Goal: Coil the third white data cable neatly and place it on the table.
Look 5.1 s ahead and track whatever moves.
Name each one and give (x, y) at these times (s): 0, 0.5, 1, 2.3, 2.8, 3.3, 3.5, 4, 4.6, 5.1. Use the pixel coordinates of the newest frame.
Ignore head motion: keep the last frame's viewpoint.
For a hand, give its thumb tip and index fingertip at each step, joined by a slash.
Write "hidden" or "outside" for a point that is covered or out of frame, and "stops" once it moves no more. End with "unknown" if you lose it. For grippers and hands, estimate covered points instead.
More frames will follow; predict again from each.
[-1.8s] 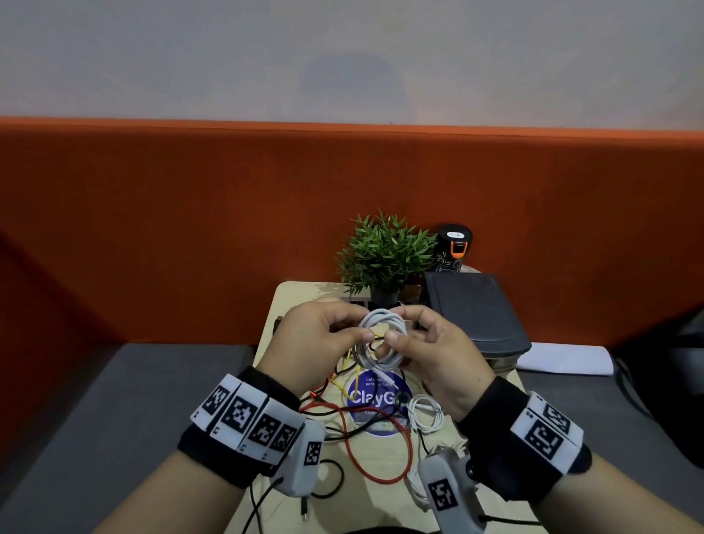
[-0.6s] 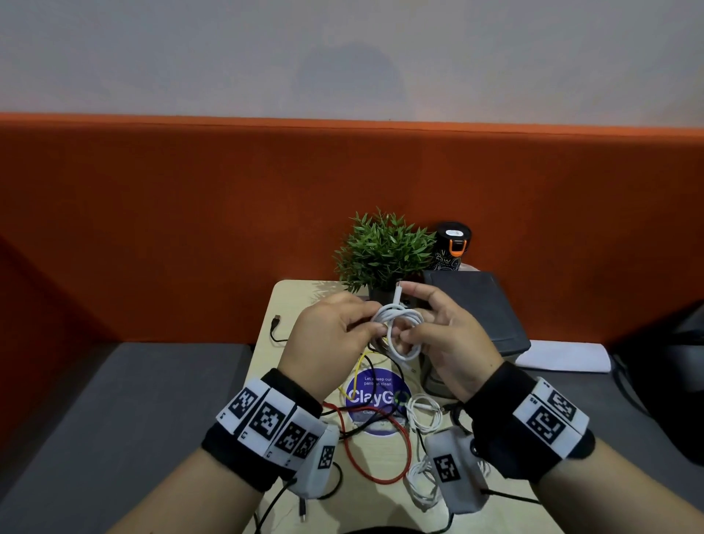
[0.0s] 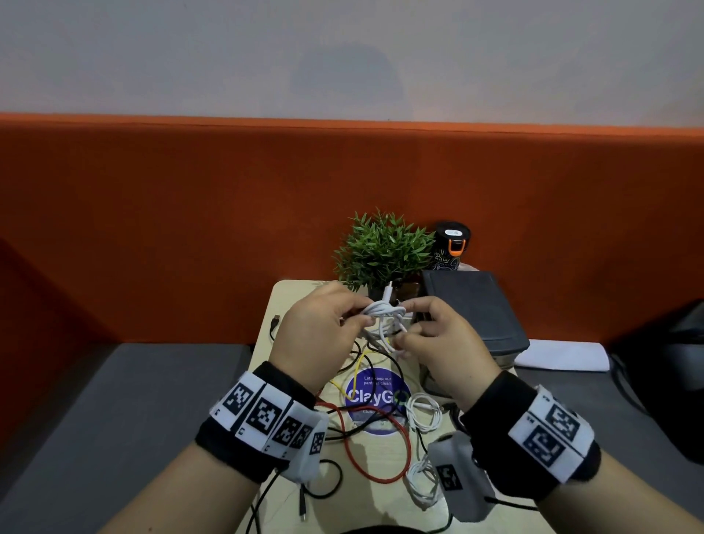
white data cable: (386, 323) (393, 324) (393, 322) (390, 327) (391, 326) (390, 326) (392, 336) (383, 328) (386, 331) (385, 333)
left hand: (369, 315)/(376, 303) (378, 319)/(383, 311) (377, 319)/(383, 306) (377, 309)/(377, 295) (382, 329)/(371, 329) (372, 329)/(368, 326) (375, 333)/(374, 326) (363, 309)/(361, 310) (362, 312)/(378, 305) (380, 339)/(377, 325)
right hand: (395, 336)/(396, 310) (409, 346)/(389, 302) (402, 337)/(408, 345) (389, 353)/(385, 348) (376, 356)/(370, 346) (374, 348)/(377, 333) (390, 320)/(390, 332) (397, 318)/(387, 330) (398, 322)/(384, 319) (398, 320)/(381, 319)

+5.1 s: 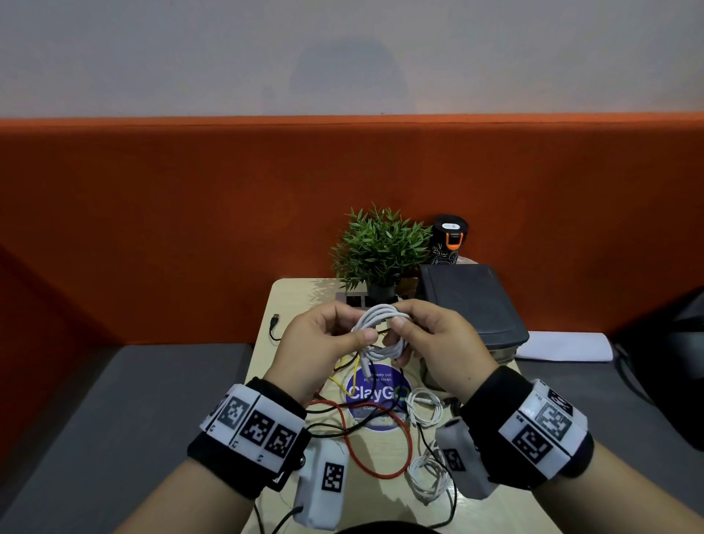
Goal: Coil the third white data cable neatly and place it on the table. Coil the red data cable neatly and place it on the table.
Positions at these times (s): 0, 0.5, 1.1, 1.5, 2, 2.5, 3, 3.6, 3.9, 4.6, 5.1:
white data cable: (381, 330) (381, 324) (377, 333) (389, 340) (402, 368) (506, 421) (494, 440) hidden hidden (492, 466) (492, 466)
red data cable: (371, 436) (371, 436) (371, 436) (371, 436) (371, 436) (371, 436) (374, 437) (375, 401) (369, 373) (375, 273) (377, 254)
left hand: (375, 336)/(372, 322) (379, 337)/(366, 290) (368, 333)/(370, 297) (366, 328)/(366, 285) (368, 346)/(367, 311) (342, 420)/(349, 414) (324, 411)/(336, 401) (363, 354)/(383, 355) (359, 337)/(348, 315) (320, 310)/(313, 335) (360, 250)/(374, 272)
right hand: (393, 316)/(376, 316) (393, 314)/(381, 323) (389, 331)/(379, 324) (400, 333)/(388, 323) (414, 360)/(405, 349) (507, 435)/(506, 423) (497, 463)/(496, 455) (385, 386)/(380, 352) (381, 343)/(369, 356) (438, 258)/(424, 252) (395, 253)/(383, 220)

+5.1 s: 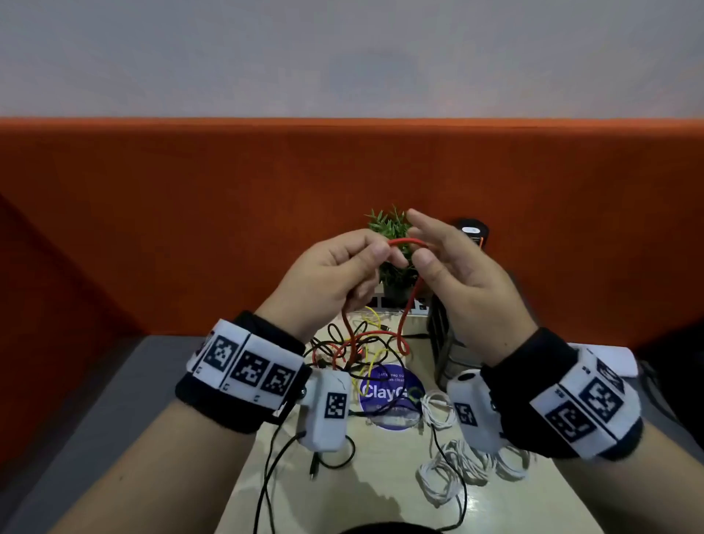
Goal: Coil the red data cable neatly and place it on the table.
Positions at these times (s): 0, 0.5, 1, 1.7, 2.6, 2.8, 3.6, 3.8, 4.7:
red data cable: (403, 244) (411, 217) (356, 245) (386, 261) (357, 242) (360, 260) (326, 209) (336, 233) (344, 212)
left hand: (383, 246)/(395, 268) (355, 258)/(385, 266) (367, 259)/(384, 207) (368, 282)/(402, 280) (365, 268)/(387, 254) (371, 275)/(388, 283) (340, 224)/(358, 207) (350, 246)/(374, 242) (360, 233)/(378, 201)
right hand: (416, 250)/(406, 218) (481, 215)/(465, 226) (365, 309)/(344, 287) (391, 267)/(400, 265) (343, 328)/(351, 333) (367, 300)/(376, 307) (340, 312)/(319, 297) (350, 285)/(345, 294) (345, 315)/(330, 283)

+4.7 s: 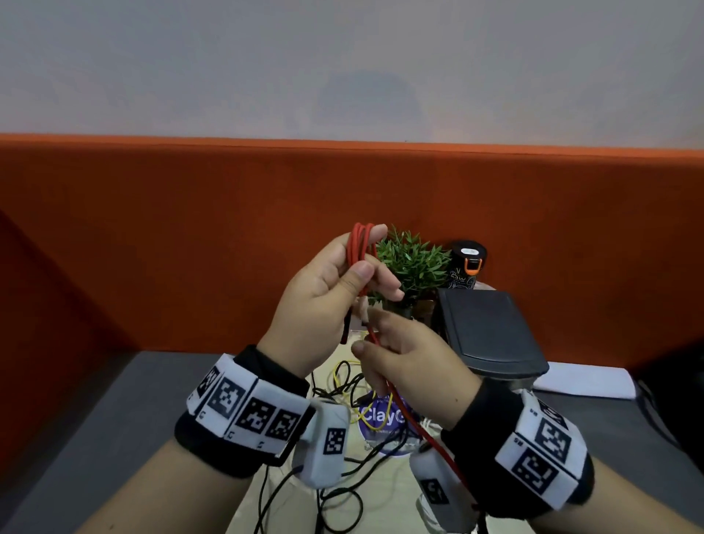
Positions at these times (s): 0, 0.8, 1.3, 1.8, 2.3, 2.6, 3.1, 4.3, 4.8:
red data cable: (360, 253) (382, 316) (388, 308) (389, 314) (396, 324) (404, 322) (393, 334) (391, 315) (393, 323)
left hand: (368, 262)/(385, 231) (386, 320)/(388, 345) (371, 286)/(395, 314) (381, 300)/(394, 310) (372, 322)/(388, 321) (371, 327)/(389, 316) (395, 356)/(398, 317) (383, 322)/(358, 289) (381, 330)/(361, 295)
right hand: (349, 341)/(335, 309) (428, 298)/(421, 301) (407, 323)/(378, 293) (394, 306)/(386, 315) (405, 310)/(393, 313) (410, 302)/(396, 311) (389, 312)/(374, 322) (400, 314)/(402, 328) (401, 339)/(412, 334)

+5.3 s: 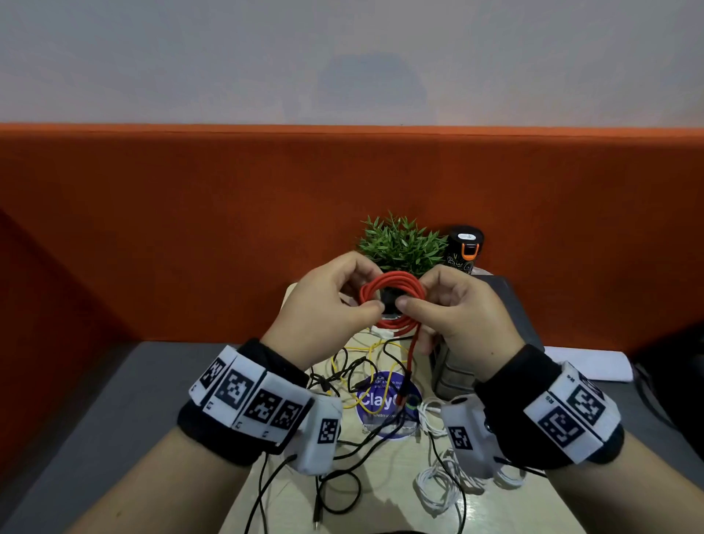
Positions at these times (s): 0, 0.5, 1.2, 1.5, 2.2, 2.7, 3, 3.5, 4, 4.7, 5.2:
red data cable: (393, 301) (393, 299) (378, 284) (375, 288) (386, 298) (391, 296) (397, 298) (385, 294) (363, 294) (394, 301) (393, 292)
left hand: (381, 304)/(383, 286) (392, 315)/(389, 279) (370, 293)/(369, 258) (366, 293)/(368, 257) (375, 304)/(381, 271) (380, 300)/(390, 272) (385, 302)/(392, 273) (372, 293)/(381, 271) (352, 286)/(356, 256) (380, 297)/(384, 268) (378, 283)/(387, 255)
right hand: (396, 299)/(414, 304) (399, 291)/(401, 293) (398, 308)/(383, 316) (399, 313)/(385, 310) (383, 307)/(374, 307) (396, 308)/(383, 309) (416, 307)/(424, 322) (401, 329)/(385, 305) (398, 335)/(392, 333) (391, 307)/(382, 295) (387, 308)/(383, 297)

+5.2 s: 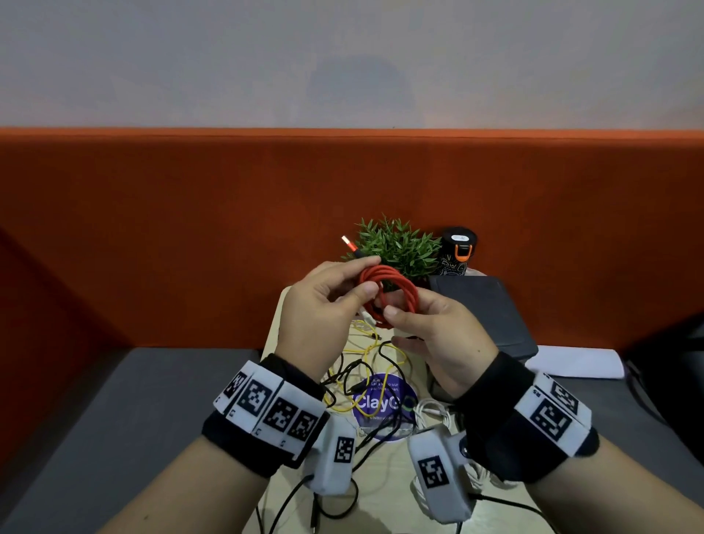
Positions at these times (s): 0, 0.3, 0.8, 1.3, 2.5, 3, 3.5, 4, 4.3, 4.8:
red data cable: (387, 294) (387, 303) (386, 298) (405, 294) (384, 296) (389, 306) (386, 310) (387, 317) (376, 310) (391, 319)
left hand: (372, 286)/(381, 258) (365, 287)/(365, 273) (382, 299)/(382, 309) (390, 312)/(394, 310) (360, 289)/(361, 254) (385, 301)/(390, 295) (381, 305)/(391, 293) (383, 312)/(387, 279) (375, 298)/(376, 271) (395, 313)/(389, 292)
right hand: (382, 311)/(377, 300) (382, 339)/(377, 328) (378, 322)/(372, 318) (411, 284)/(409, 298) (392, 296)/(383, 291) (399, 294)/(387, 285) (401, 306)/(392, 293) (397, 319)/(385, 309) (393, 316)/(385, 293) (401, 331)/(398, 291)

